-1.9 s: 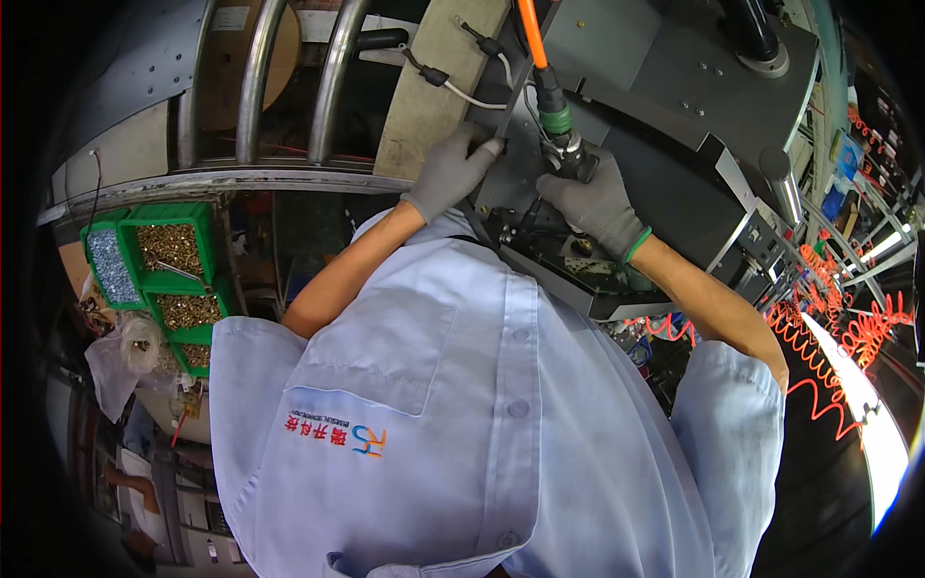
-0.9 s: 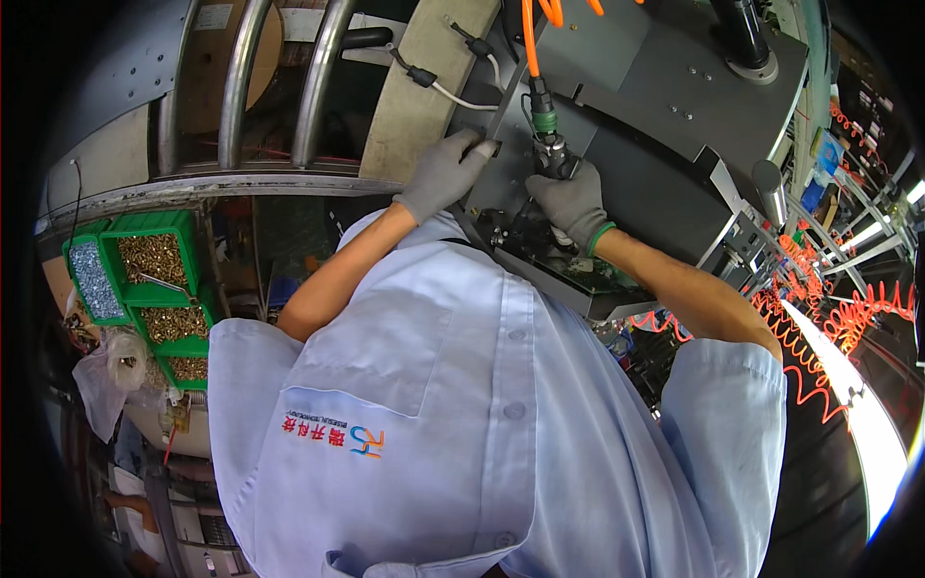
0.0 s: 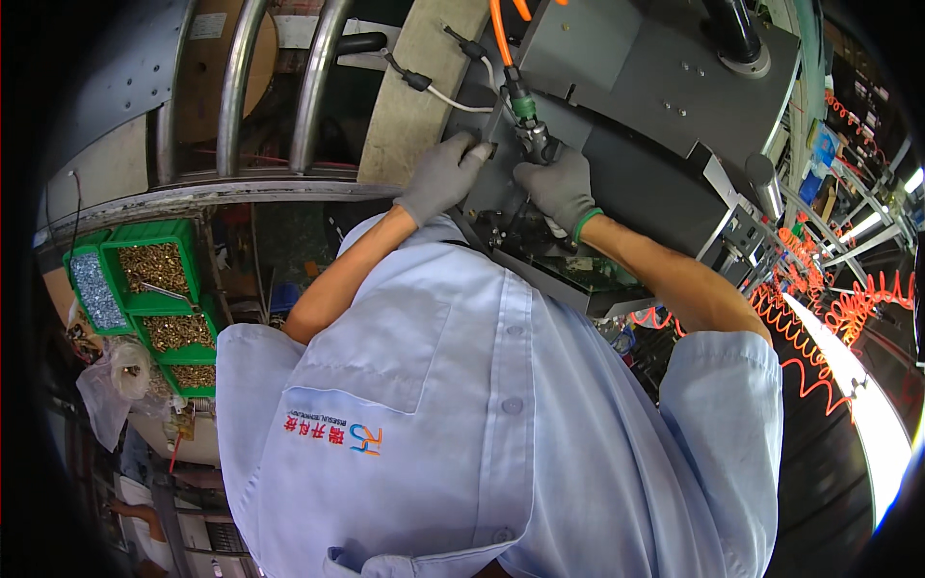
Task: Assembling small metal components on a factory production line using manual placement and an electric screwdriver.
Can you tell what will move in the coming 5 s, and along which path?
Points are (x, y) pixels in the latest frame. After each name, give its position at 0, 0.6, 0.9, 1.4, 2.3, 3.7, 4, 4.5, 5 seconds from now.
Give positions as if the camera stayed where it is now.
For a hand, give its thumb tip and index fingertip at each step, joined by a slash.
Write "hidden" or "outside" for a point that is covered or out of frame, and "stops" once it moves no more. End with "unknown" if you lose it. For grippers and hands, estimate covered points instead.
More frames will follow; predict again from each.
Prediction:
pneumatic screwdriver with green collar: (530, 127) (531, 127) (529, 125) (652, 111) outside outside outside hidden hidden
dark gray metal machine chassis: (630, 150) (631, 147) (631, 145) (658, 125) (648, 124) (631, 113) (629, 161) (642, 159) (670, 187)
left hand: (488, 147)/(472, 151) (489, 147)/(473, 149) (487, 146)/(472, 150) (477, 139)/(467, 137) (478, 137)/(467, 134) (481, 139)/(471, 136) (495, 145)/(487, 133) (423, 123)/(417, 128) (528, 246)/(517, 221)
right hand: (522, 168)/(532, 167) (524, 170)/(528, 160) (521, 170)/(531, 167) (598, 198)/(603, 149) unknown

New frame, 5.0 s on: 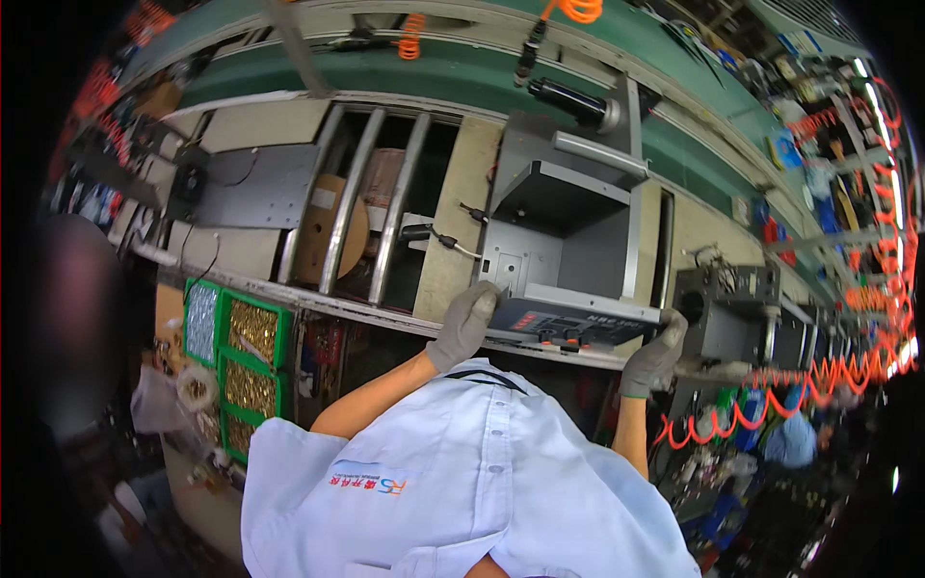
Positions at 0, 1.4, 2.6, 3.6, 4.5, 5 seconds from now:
dark gray metal machine chassis: (567, 217) (588, 210) (605, 205) (624, 208) (670, 276) (651, 272)
left hand: (493, 298)/(500, 302) (390, 361)/(392, 365) (392, 294)/(395, 298) (545, 116)/(527, 85) (592, 276)/(560, 251) (577, 242)/(550, 198)
right hand: (674, 324)/(661, 313) (685, 146)/(689, 129) (562, 218)/(574, 227) (640, 266)/(645, 269) (734, 294)/(743, 285) (727, 294)/(737, 279)

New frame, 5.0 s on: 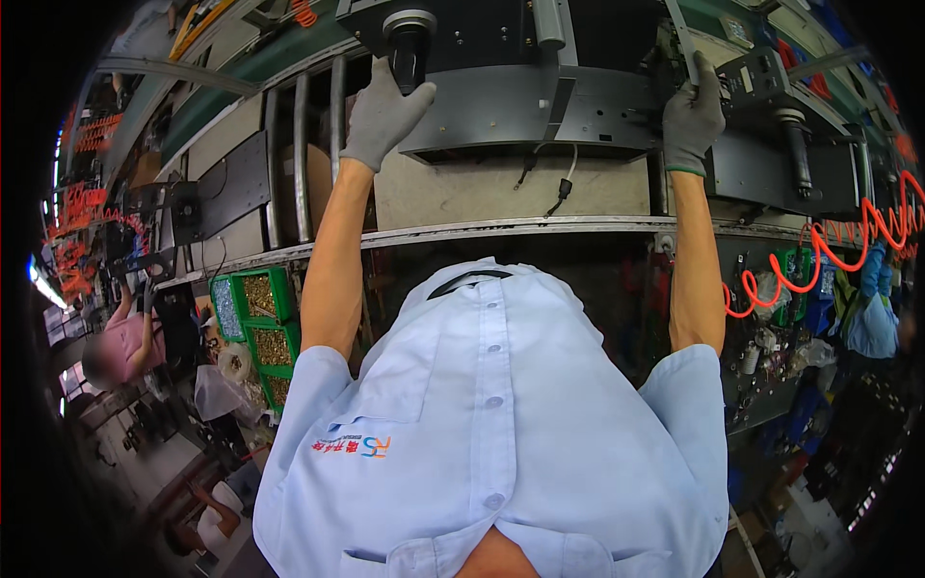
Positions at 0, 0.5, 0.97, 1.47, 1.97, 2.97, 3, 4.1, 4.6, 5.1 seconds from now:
dark gray metal machine chassis: (535, 75) (491, 75) (508, 99) (513, 89) (489, 72) (489, 119) (479, 122) (403, 129) (394, 119) (424, 111)
left hand: (429, 86)/(390, 62) (392, 105)/(347, 77) (331, 207)/(315, 206) (407, 179)/(398, 175) (366, 197)/(367, 195) (341, 182)/(352, 185) (344, 178)/(355, 181) (388, 117)/(404, 129) (372, 109)/(388, 120) (377, 149)/(389, 157)
right hand: (695, 82)/(696, 55) (657, 80)/(663, 49) (641, 158)/(671, 143) (618, 149)/(617, 137) (636, 171)/(638, 167) (611, 126)/(622, 105) (584, 126)/(592, 103) (365, 200)/(378, 195) (356, 190)/(372, 190) (340, 195)/(361, 188)

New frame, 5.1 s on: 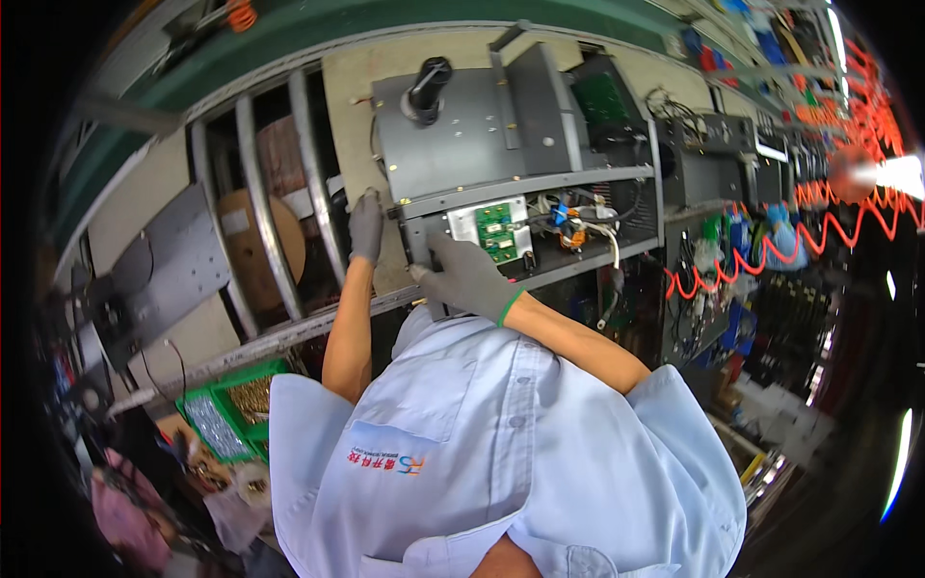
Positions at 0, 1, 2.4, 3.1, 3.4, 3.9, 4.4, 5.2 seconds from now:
red-handled brush: hidden hidden hidden outside outside outside (746, 3) (752, 10)
left hand: (370, 192)/(379, 199) (572, 273)/(571, 256) (542, 250)/(539, 253) (487, 247)/(477, 258) (477, 250)/(467, 261) (472, 254)/(465, 266) (472, 254)/(463, 268) (481, 245)/(471, 258)
right hand: (421, 273)/(435, 257) (633, 217)/(630, 205) (691, 127)/(685, 111) outside outside outside outside (746, 3)/outside

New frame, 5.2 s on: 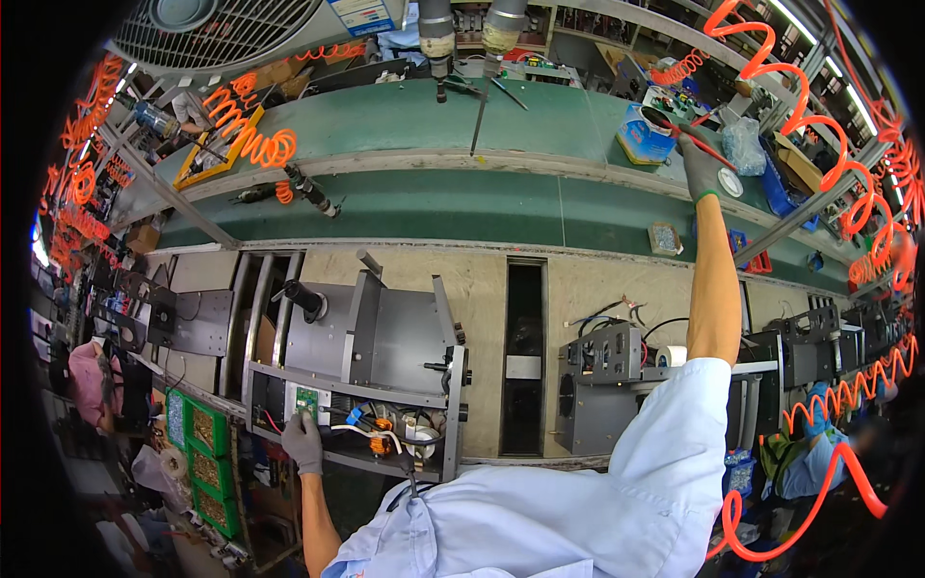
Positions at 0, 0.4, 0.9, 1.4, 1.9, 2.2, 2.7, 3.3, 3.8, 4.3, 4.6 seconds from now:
red-handled brush: (695, 142) (674, 147) (383, 413) (351, 416) (357, 417) (355, 417) (357, 417) (355, 422) (438, 383) (700, 155) (710, 123)
left hand: (304, 413)/(303, 420) (312, 418)/(308, 414) (319, 420)/(315, 422) (322, 424)/(317, 428) unknown
right hand: (681, 134)/(678, 125) (707, 165)/(692, 155) (372, 414)/(368, 402) (344, 417)/(341, 408) (350, 417)/(346, 409) (346, 416)/(342, 408) (347, 417)/(345, 409) (345, 420)/(343, 412) (417, 371)/(411, 346) (708, 152)/(706, 141) (710, 117)/(713, 111)

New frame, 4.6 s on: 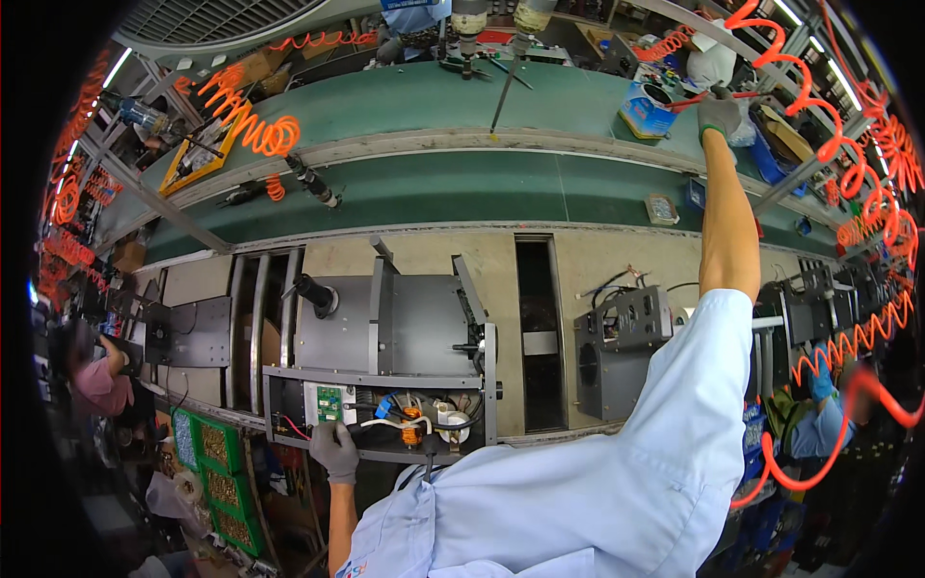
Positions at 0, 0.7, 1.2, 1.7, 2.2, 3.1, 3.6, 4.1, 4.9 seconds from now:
left hand: (338, 424)/(337, 429) (351, 422)/(346, 425) (346, 437)/(342, 427) (339, 423)/(334, 408) (357, 471)/(344, 454) (402, 504)/(395, 491) (419, 515)/(412, 504) (497, 546)/(504, 526) (358, 474)/(373, 482)
right hand: (709, 93)/(711, 87) (621, 174)/(623, 163) (533, 460)/(537, 449) (606, 521)/(609, 517) (676, 466)/(681, 468) (680, 457)/(680, 452) (672, 456)/(678, 447) (675, 531)/(686, 520) (514, 490)/(516, 482)

